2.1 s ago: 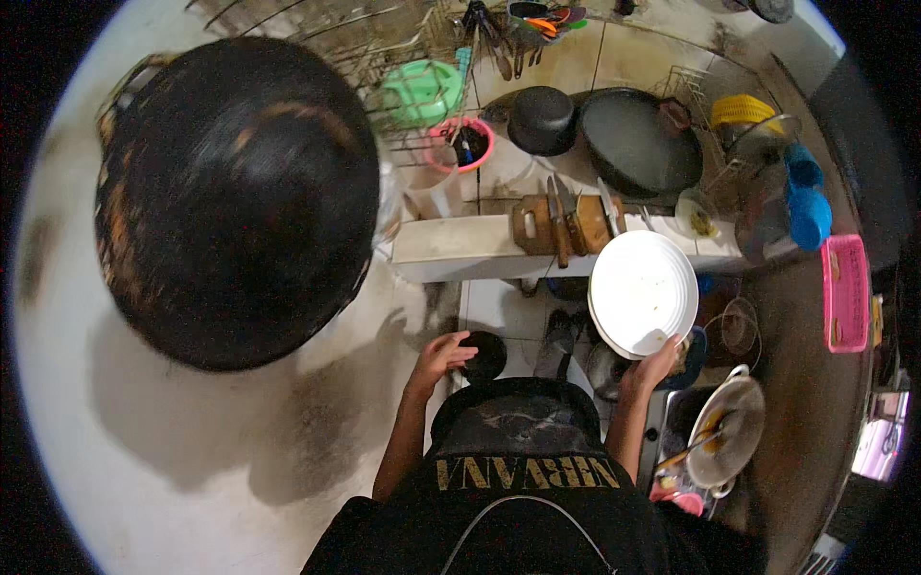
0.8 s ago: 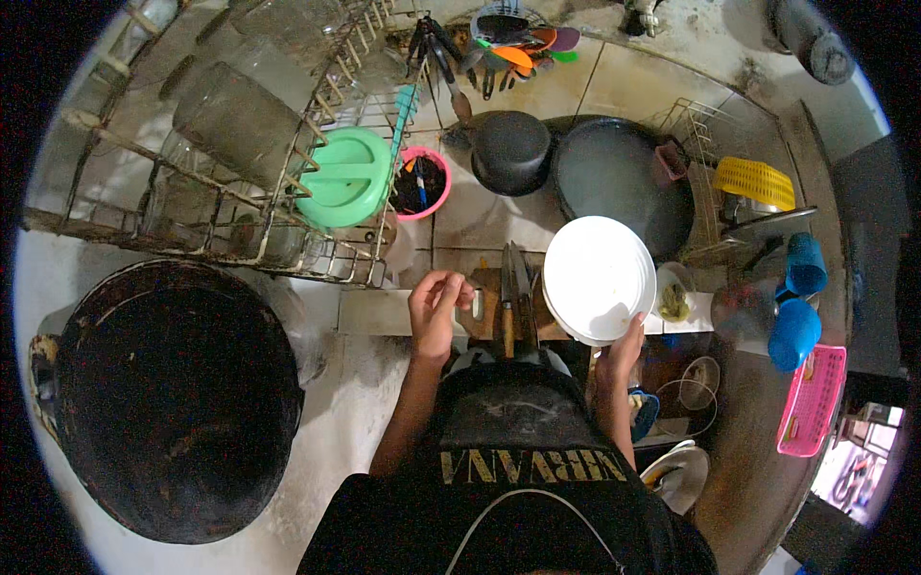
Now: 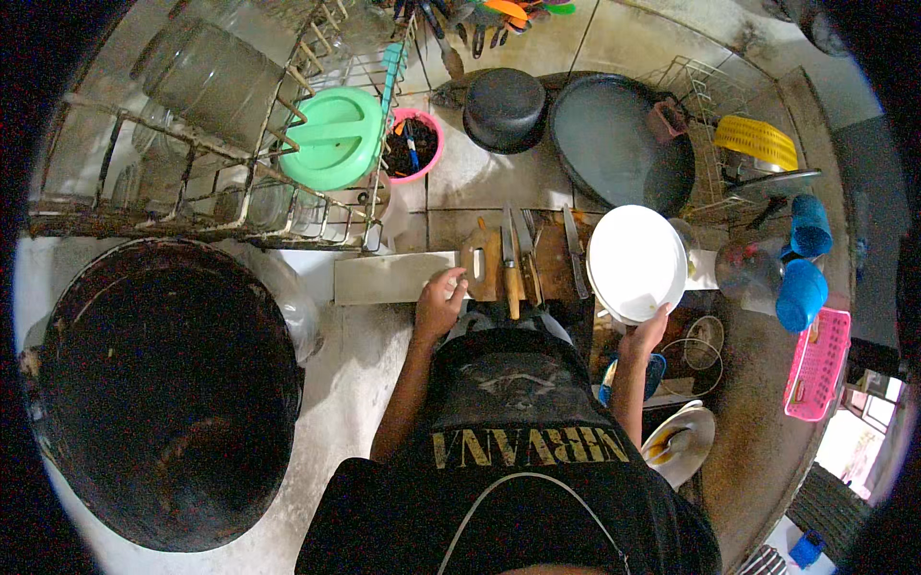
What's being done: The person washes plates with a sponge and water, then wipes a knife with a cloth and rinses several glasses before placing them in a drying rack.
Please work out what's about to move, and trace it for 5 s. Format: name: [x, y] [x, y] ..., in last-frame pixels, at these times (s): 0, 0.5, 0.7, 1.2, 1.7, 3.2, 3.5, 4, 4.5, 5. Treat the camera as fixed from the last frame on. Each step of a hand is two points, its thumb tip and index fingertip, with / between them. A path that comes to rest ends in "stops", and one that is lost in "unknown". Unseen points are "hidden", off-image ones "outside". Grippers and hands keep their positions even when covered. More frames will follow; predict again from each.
plain white plate: [638, 263] [622, 264] [609, 262] [593, 237] [551, 170] [499, 93] [506, 99] [602, 105] [620, 98] [621, 119]
white plate with red flower pattern: [626, 276] [609, 282] [595, 282] [586, 255] hidden hidden [515, 85] [526, 85] stops
left hand: [464, 283]/[461, 272] [482, 296]/[481, 272] [483, 295]/[476, 267] [478, 293]/[465, 269] [479, 291]/[460, 272] [449, 305]/[427, 288] [454, 299]/[434, 283] [594, 48]/[581, 29] outside [622, 53]/[622, 59]
right hand: [667, 305]/[660, 296] [655, 306]/[644, 295] [644, 303]/[634, 293] [637, 270]/[628, 265] [599, 186]/[589, 185] [514, 130]/[512, 134] [530, 124]/[526, 130] [623, 141]/[615, 143] [633, 133]/[624, 132] [627, 153]/[624, 158]

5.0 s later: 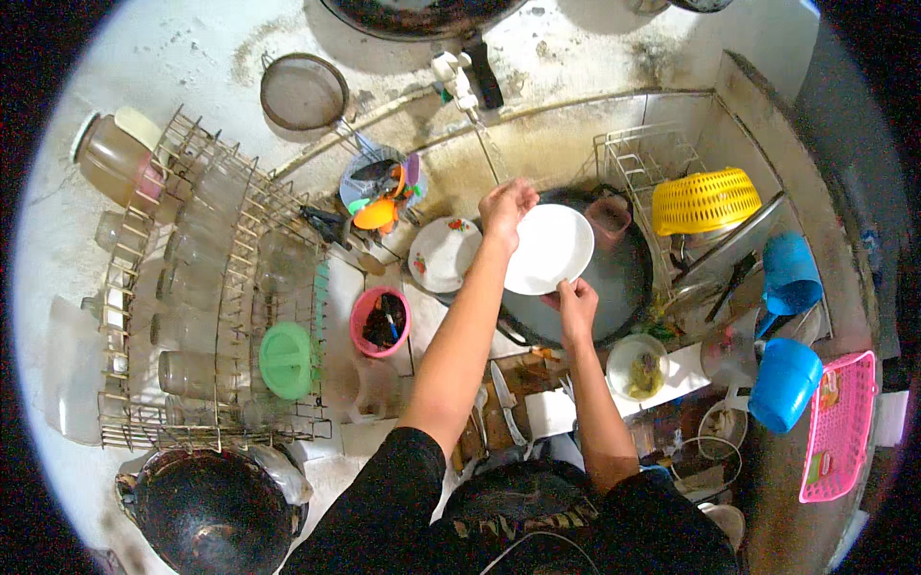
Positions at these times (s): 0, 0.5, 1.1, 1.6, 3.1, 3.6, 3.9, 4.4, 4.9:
plain white plate: [547, 249] [522, 246] [469, 263] [442, 330] [441, 360] [441, 370] [444, 368] [455, 370] [493, 324]
yellow-green sponge: [643, 375] [643, 375] [643, 375] hidden [642, 367] [646, 362] [649, 355] [666, 346] [467, 348]
left hand: [519, 181]/[523, 186] [467, 240]/[450, 244] [452, 277]/[445, 270] [433, 352]/[423, 348] [422, 388]/[417, 379] [422, 399]/[422, 387] [420, 399]/[424, 385] [423, 400]/[438, 383] [453, 354]/[463, 340]
right hand: [563, 282]/[560, 290] [551, 279]/[543, 280] [561, 278]/[563, 276] [464, 73]/[475, 62] [642, 363]/[642, 347] [651, 354]/[649, 343] [653, 348]/[652, 332] [674, 324]/[677, 324] [495, 356]/[493, 330]

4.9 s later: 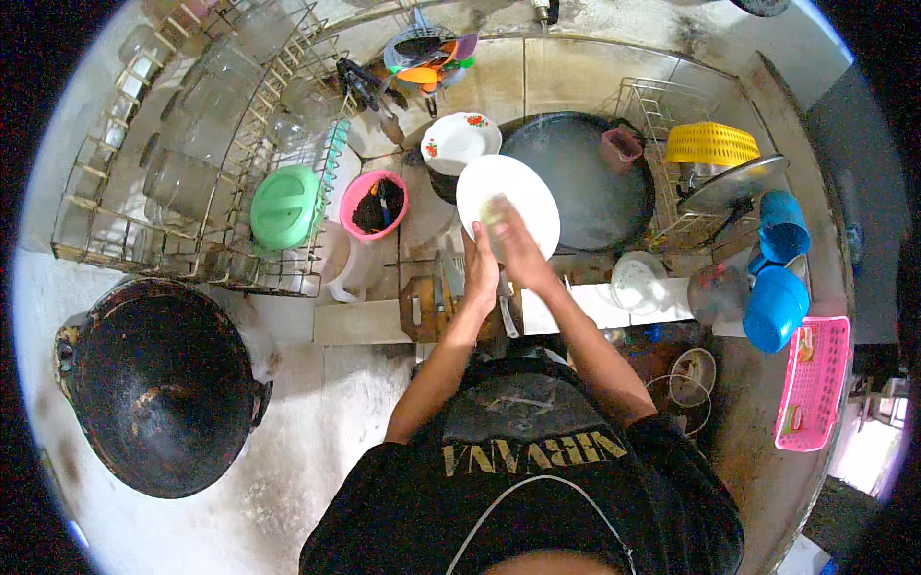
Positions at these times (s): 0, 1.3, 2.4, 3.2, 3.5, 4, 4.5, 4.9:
plain white plate: [508, 208] [529, 207] [501, 173] [517, 212] [507, 211] [498, 209] [496, 225] [505, 228]
yellow-green sponge: [494, 211] [498, 191] [488, 207] [545, 182] [550, 182] [507, 239] [548, 244] [642, 281]
left hand: [466, 228]/[472, 222] [477, 214]/[484, 215] [461, 198]/[462, 185] [483, 218]/[481, 207] [473, 218]/[473, 209] [444, 218]/[462, 221] [442, 230]/[451, 229] [454, 231]/[463, 232]
right hand: [510, 234]/[510, 212] [503, 228]/[505, 193] [505, 244]/[502, 200] [517, 223]/[528, 186] [536, 206]/[550, 177] [506, 263]/[505, 227] [555, 267]/[551, 247] [642, 274]/[649, 268]

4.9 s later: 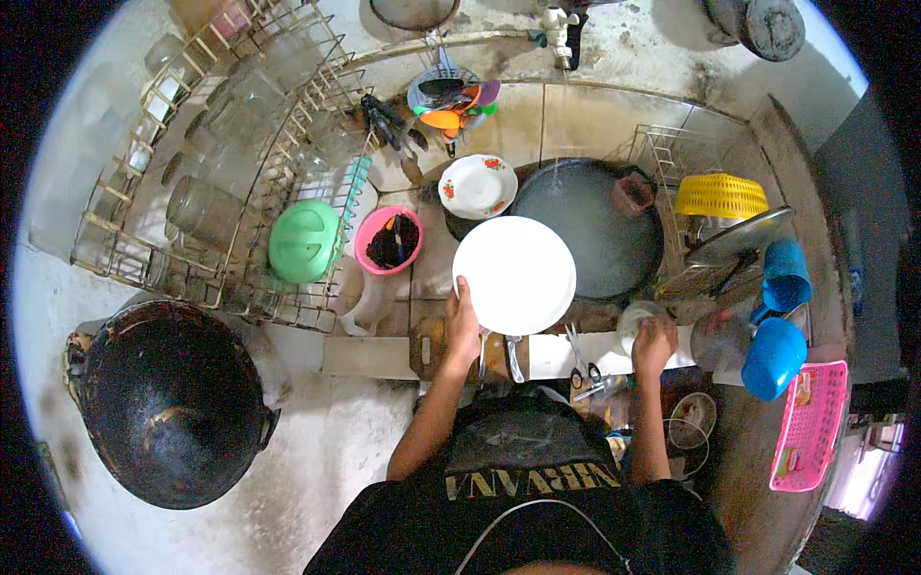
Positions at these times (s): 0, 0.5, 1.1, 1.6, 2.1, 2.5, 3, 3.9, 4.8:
plain white plate: [514, 275] [567, 170] [564, 146] [568, 169] [564, 190] [583, 197] [559, 161] [582, 157] [571, 151]
left hand: [465, 276]/[473, 276] [496, 234]/[496, 233] [489, 262]/[497, 269] [501, 247]/[507, 261] [501, 234]/[513, 241] [523, 236]/[530, 242] [512, 247]/[516, 252] [511, 258]/[518, 262] [461, 244]/[467, 245]
right hand: [645, 320]/[652, 314] [584, 206]/[583, 198] [572, 180]/[572, 175] [583, 197]/[582, 193] [595, 217]/[600, 214] [610, 222]/[621, 213] [579, 191]/[576, 187] [606, 180]/[607, 176] [579, 179]/[587, 166]

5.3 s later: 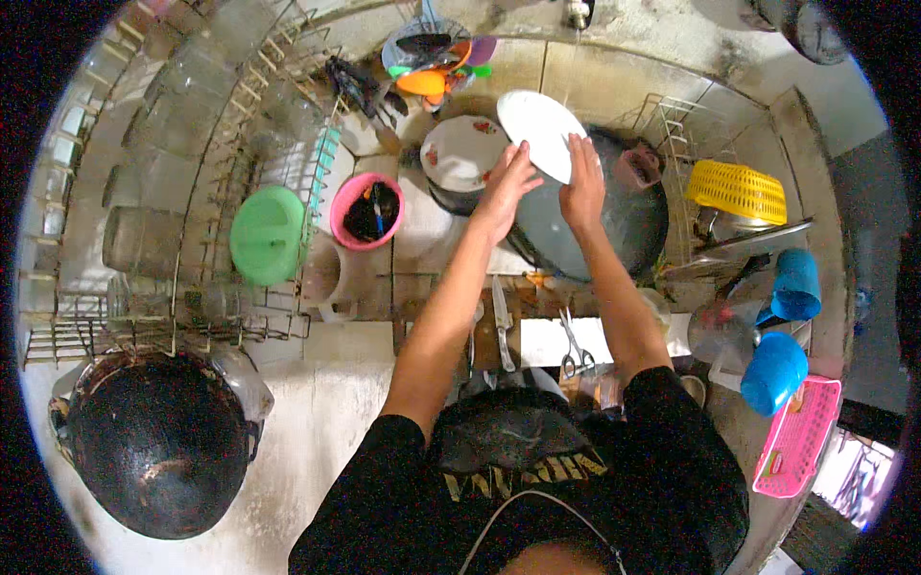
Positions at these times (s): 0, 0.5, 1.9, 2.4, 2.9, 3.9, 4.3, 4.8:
plain white plate: [544, 134] [540, 107] [544, 133] [516, 132] [546, 123] [558, 136] [546, 126] [550, 123]
left hand: [522, 145]/[529, 140] [494, 125]/[511, 127] [471, 143]/[482, 155] [487, 140]/[489, 141] [512, 133]/[511, 136] outside [630, 17]/outside [628, 21]/outside
right hand: [577, 178]/[575, 136] [569, 126]/[549, 98] [583, 126]/[576, 118] [546, 85]/[549, 88] [548, 67]/[553, 78] [568, 155]/[562, 151] [558, 147]/[552, 141] [561, 152]/[558, 147]

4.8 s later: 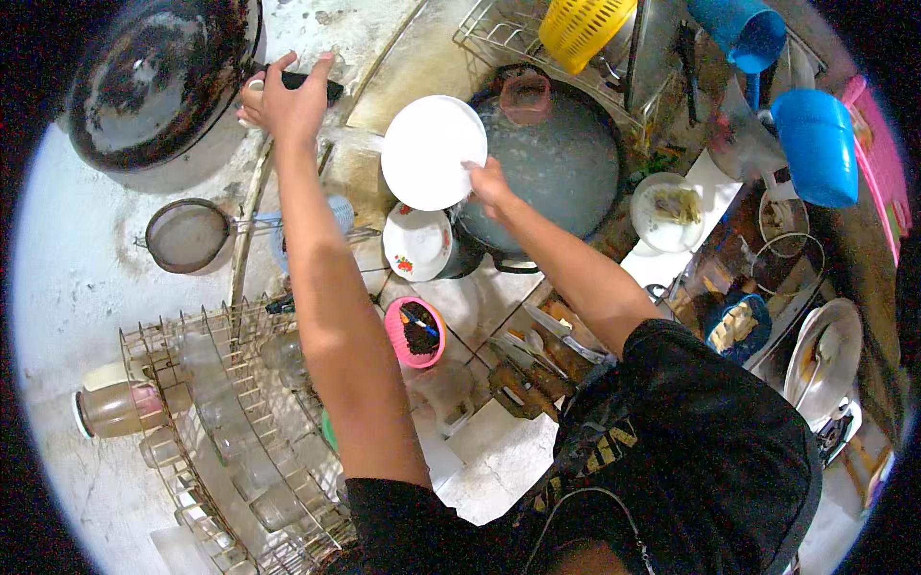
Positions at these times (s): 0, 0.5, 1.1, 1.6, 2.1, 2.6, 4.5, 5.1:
plain white plate: [435, 152] [465, 162] [428, 144] [422, 132] [422, 119] [497, 135] outside outside
left hand: [335, 54]/[293, 51] [299, 65]/[305, 63] [298, 68]/[310, 67] [297, 73]/[308, 70] [318, 64]/[320, 63] [290, 50]/[310, 70] [442, 257]/[459, 256] [417, 262]/[431, 269]
right hand: [466, 161]/[463, 156] [487, 180]/[489, 163] [482, 169]/[461, 142] [448, 148]/[429, 125] [460, 139]/[451, 114] [527, 147]/[521, 121] outside outside

